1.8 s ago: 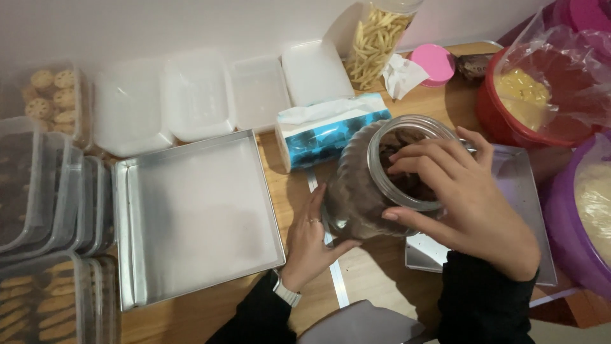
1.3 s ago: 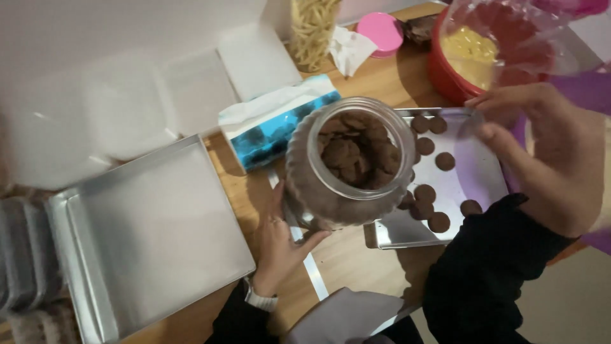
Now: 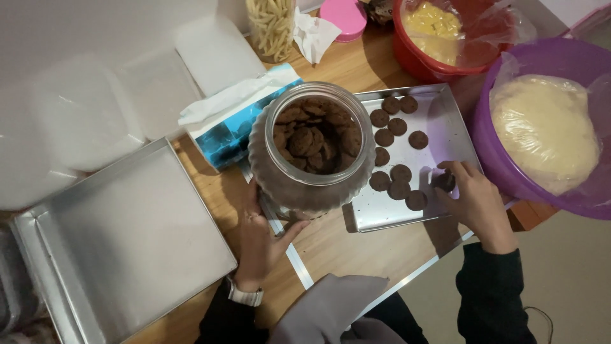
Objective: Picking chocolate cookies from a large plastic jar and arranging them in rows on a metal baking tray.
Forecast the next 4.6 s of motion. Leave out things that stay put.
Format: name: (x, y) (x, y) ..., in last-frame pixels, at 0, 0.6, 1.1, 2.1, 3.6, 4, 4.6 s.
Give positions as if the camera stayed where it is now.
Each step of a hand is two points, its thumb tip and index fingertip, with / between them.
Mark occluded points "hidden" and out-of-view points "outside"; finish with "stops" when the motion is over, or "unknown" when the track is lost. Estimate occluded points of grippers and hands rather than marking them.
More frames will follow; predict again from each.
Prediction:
round chocolate cookie: (444, 181) (426, 157) (411, 118) (393, 85) hidden hidden hidden
right hand: (438, 193)/(440, 168) (418, 167)/(422, 149) (390, 125)/(399, 107) (394, 98)/(424, 61) (325, 149)/(319, 131) (320, 150)/(308, 133) (303, 152)/(298, 145)

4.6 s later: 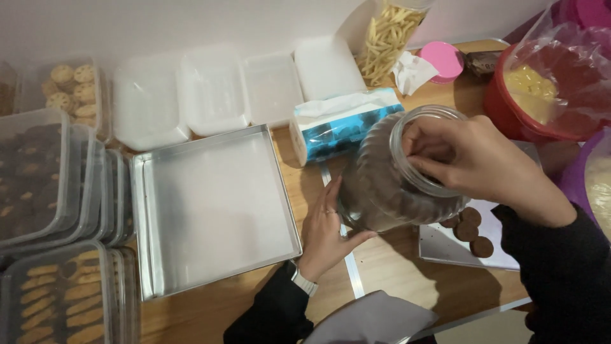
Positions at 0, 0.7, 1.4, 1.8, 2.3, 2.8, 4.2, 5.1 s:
round chocolate cookie: (492, 191) (492, 191) (492, 191) (492, 191) (492, 187) (495, 152) (507, 149) (571, 128)
right hand: (408, 167)/(408, 160) (407, 153)/(410, 150) outside (539, 159)/(542, 150) (492, 197)/(487, 173) (497, 178)/(491, 161) (524, 157)/(515, 145) (548, 130)/(540, 132)

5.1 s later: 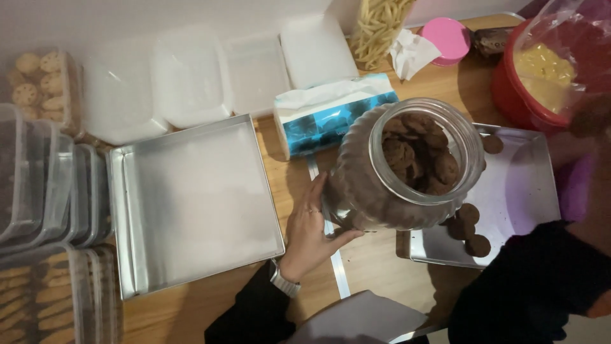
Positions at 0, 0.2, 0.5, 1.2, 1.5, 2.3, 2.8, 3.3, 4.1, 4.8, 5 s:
large clear ribbed cookie jar: (398, 167) (399, 167) (398, 169) (394, 167) (396, 168) (397, 167) (397, 167) (393, 165) (397, 167) (381, 167) (377, 168)
round chocolate cookie: (591, 118) (562, 105) (474, 135) hidden hidden hidden hidden hidden hidden hidden hidden
left hand: (363, 235)/(322, 170) (365, 233)/(324, 173) (364, 234)/(323, 173) (364, 232)/(324, 173) (365, 232)/(323, 172) (365, 232)/(325, 173) (366, 233)/(325, 174) (367, 231)/(325, 171) (367, 235)/(324, 171) (367, 230)/(337, 176) (363, 229)/(331, 177)
right hand: (563, 120)/(554, 122) (585, 114)/(583, 100) (498, 138)/(496, 135) (429, 170)/(421, 187) (433, 177)/(416, 189) (423, 193)/(409, 195) (423, 189)/(410, 186) (420, 191)/(410, 183) (492, 175)/(484, 143) (511, 158)/(508, 142) (489, 224)/(488, 202)

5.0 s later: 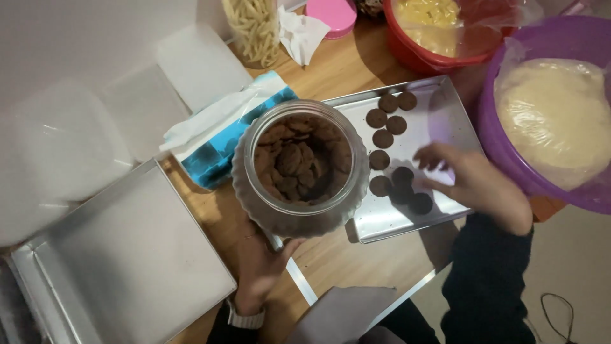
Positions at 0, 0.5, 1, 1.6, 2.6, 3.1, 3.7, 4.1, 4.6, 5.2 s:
large clear ribbed cookie jar: (300, 170) (299, 168) (302, 167) (306, 169) (309, 169) (317, 164) stops
round chocolate cookie: (420, 204) (423, 196) (451, 126) (423, 160) (407, 144) (370, 140) hidden hidden hidden hidden
left hand: (306, 235)/(258, 194) (307, 234)/(257, 192) (308, 235)/(260, 190) (307, 239)/(247, 192) stops
right hand: (420, 186)/(414, 163) (421, 210)/(418, 186) (455, 141)/(463, 100) (428, 176)/(426, 141) (429, 147)/(419, 148) (403, 144)/(399, 84) (338, 165)/(331, 171) (336, 185)/(334, 190) (336, 185)/(330, 190) (331, 183)/(325, 178)

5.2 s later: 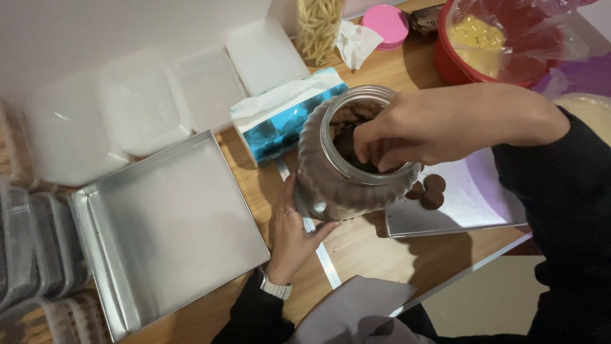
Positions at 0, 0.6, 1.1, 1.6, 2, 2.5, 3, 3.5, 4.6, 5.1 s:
large clear ribbed cookie jar: (356, 156) (352, 156) (355, 155) (356, 163) (350, 162) (353, 167) (355, 176) stops
round chocolate cookie: (432, 199) (432, 199) (432, 199) (432, 199) (432, 199) (432, 199) (436, 199) (463, 173) hidden hidden
left hand: (339, 222)/(292, 175) (341, 225)/(290, 171) (345, 229)/(286, 172) (349, 235)/(281, 172) (344, 231)/(291, 177) (352, 225)/(304, 172) (339, 227)/(292, 177) (339, 228)/(288, 175) (344, 226)/(294, 174) (339, 227)/(294, 177)
right hand: (384, 167)/(377, 163) (403, 185)/(384, 171) (375, 187)/(379, 176) (347, 188)/(359, 181) (422, 167)/(430, 139) (434, 215)/(431, 186) (431, 212)/(433, 192) (469, 178)/(457, 173) (391, 177)/(386, 192) (430, 131)/(407, 126)

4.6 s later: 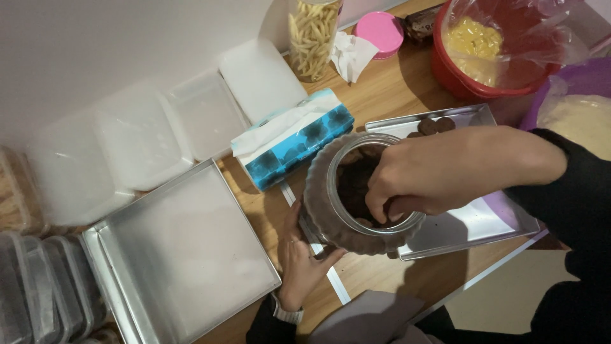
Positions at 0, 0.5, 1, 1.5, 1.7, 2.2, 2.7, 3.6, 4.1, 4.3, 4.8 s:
round chocolate cookie: (438, 198) (438, 198) (438, 198) (439, 196) (441, 194) (463, 142) hidden hidden hidden hidden hidden
round chocolate cookie: (420, 182) (420, 182) (420, 182) hidden hidden hidden hidden hidden (422, 180) (423, 178) (460, 147)
right hand: (394, 211)/(390, 225) (431, 174)/(408, 170) (441, 214)/(441, 193) (435, 209)/(429, 191) (434, 204)/(436, 190) (493, 156)/(474, 142) (388, 198)/(352, 190) (429, 185)/(420, 169) (419, 191)/(418, 172) (420, 191)/(418, 173) (461, 157)/(471, 139)

